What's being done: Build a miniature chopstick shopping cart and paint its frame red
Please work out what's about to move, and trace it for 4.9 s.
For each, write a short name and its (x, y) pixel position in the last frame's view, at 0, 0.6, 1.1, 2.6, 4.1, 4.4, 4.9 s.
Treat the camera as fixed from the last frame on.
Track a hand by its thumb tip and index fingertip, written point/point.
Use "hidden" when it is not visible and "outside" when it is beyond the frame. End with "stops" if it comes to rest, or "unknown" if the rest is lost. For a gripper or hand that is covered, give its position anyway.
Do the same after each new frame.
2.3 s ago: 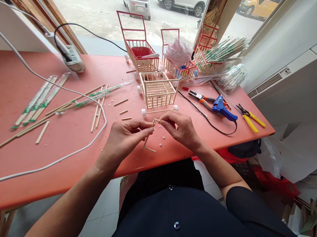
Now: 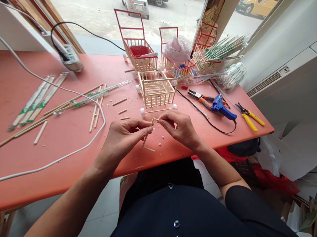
L-shaped chopstick handle piece: (147, 135) (147, 134) (147, 135) (154, 116) (140, 127) (142, 128) (142, 131)
short chopstick piece: (157, 119) (157, 119) (157, 120) (167, 107) (152, 113) (152, 114) (152, 118)
left hand: (156, 128)/(153, 130) (155, 127)/(151, 130) (156, 128)/(154, 129) (154, 130)/(150, 122) (151, 115)/(151, 115) (151, 117)/(152, 118) (152, 119)/(152, 121)
right hand: (158, 120)/(159, 126) (160, 117)/(158, 123) (157, 120)/(156, 124) (164, 109)/(165, 112) (151, 114)/(154, 122) (153, 116)/(156, 124) (153, 118)/(156, 126)

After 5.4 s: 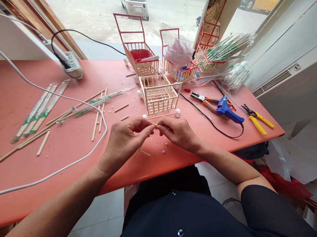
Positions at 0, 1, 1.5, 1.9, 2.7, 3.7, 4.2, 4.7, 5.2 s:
L-shaped chopstick handle piece: (144, 141) (143, 143) (145, 139) (144, 143) (145, 140) (144, 142) (145, 137) (143, 136) (140, 130)
short chopstick piece: (155, 124) (155, 127) (155, 125) (156, 126) (156, 125) (156, 126) (155, 123) (153, 121) (142, 110)
left hand: (155, 126)/(155, 129) (155, 126)/(156, 129) (151, 122)/(155, 123) (154, 127)/(159, 125) (152, 124)/(155, 120) (157, 127)/(155, 132) (155, 122)/(154, 129) (153, 118)/(151, 123) (142, 110)/(141, 113)
right hand: (157, 126)/(159, 133) (156, 128)/(158, 134) (157, 126)/(155, 132) (157, 127)/(158, 133) (157, 126)/(158, 132) (156, 127)/(158, 133) (159, 124)/(162, 132) (159, 118)/(157, 132) (150, 152)/(155, 143)

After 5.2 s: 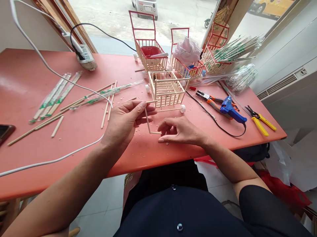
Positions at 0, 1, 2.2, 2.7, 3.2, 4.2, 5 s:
L-shaped chopstick handle piece: (148, 120) (162, 116) (166, 112) (167, 111) (168, 113) stops
short chopstick piece: (151, 101) (146, 99) (148, 105) (152, 104) (153, 108) (153, 113) (154, 110)
left hand: (151, 101)/(149, 105) (153, 102)/(150, 108) (159, 107)/(155, 113) (155, 101)/(156, 109) (160, 110)/(156, 116) (160, 110)/(156, 113) (164, 114)/(155, 120)
right hand: (156, 142)/(159, 135) (172, 110)/(176, 117) (173, 107)/(175, 118) (177, 104)/(179, 115) (175, 106)/(177, 117) (178, 102)/(177, 114) (177, 102)/(177, 114)

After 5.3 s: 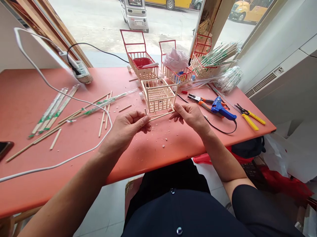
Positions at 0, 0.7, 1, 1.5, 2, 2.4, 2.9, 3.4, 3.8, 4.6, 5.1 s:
L-shaped chopstick handle piece: (162, 116) (161, 117) (161, 118) (174, 124) (175, 128) stops
short chopstick piece: (147, 114) (145, 113) (146, 113) (139, 110) (166, 134) (164, 131) (165, 132) (164, 130) (157, 122) stops
blue hot glue gun: (220, 108) (220, 108) (220, 108) (220, 108) (220, 108) (220, 108) (220, 108) (220, 108) (220, 108) (226, 105) (224, 110)
left hand: (155, 117)/(148, 123) (153, 116)/(148, 122) (153, 118)/(148, 122) (150, 112)/(142, 117) (168, 136)/(162, 133) (164, 132)/(164, 135) (162, 131)/(164, 134) (166, 130)/(167, 129) (163, 122)/(156, 126) (163, 123)/(157, 124) (162, 123)/(154, 121)
right hand: (171, 103)/(170, 116) (166, 109)/(171, 119) (167, 113)/(171, 120) (179, 120)/(184, 128) (164, 139)/(171, 140) (165, 132)/(167, 141) (165, 127)/(173, 139) (163, 128)/(174, 139) (185, 121)/(180, 133) (218, 108)/(225, 105) (207, 121)/(204, 119)

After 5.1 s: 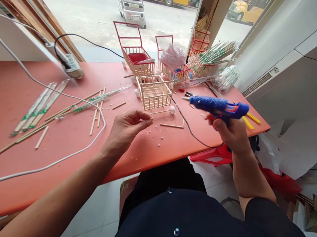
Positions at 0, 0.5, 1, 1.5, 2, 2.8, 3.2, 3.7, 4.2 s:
blue hot glue gun: (220, 109) (189, 116) (187, 117) (187, 117) (188, 117) (187, 117) (187, 118) (188, 118) (185, 130)
right hand: (203, 119)/(200, 117) (188, 126)/(189, 133) (185, 126)/(190, 134) (185, 127)/(190, 133) (186, 126)/(191, 133) (185, 126)/(191, 134) (183, 127)/(189, 133) (183, 127)/(190, 133) (184, 139)/(182, 126)

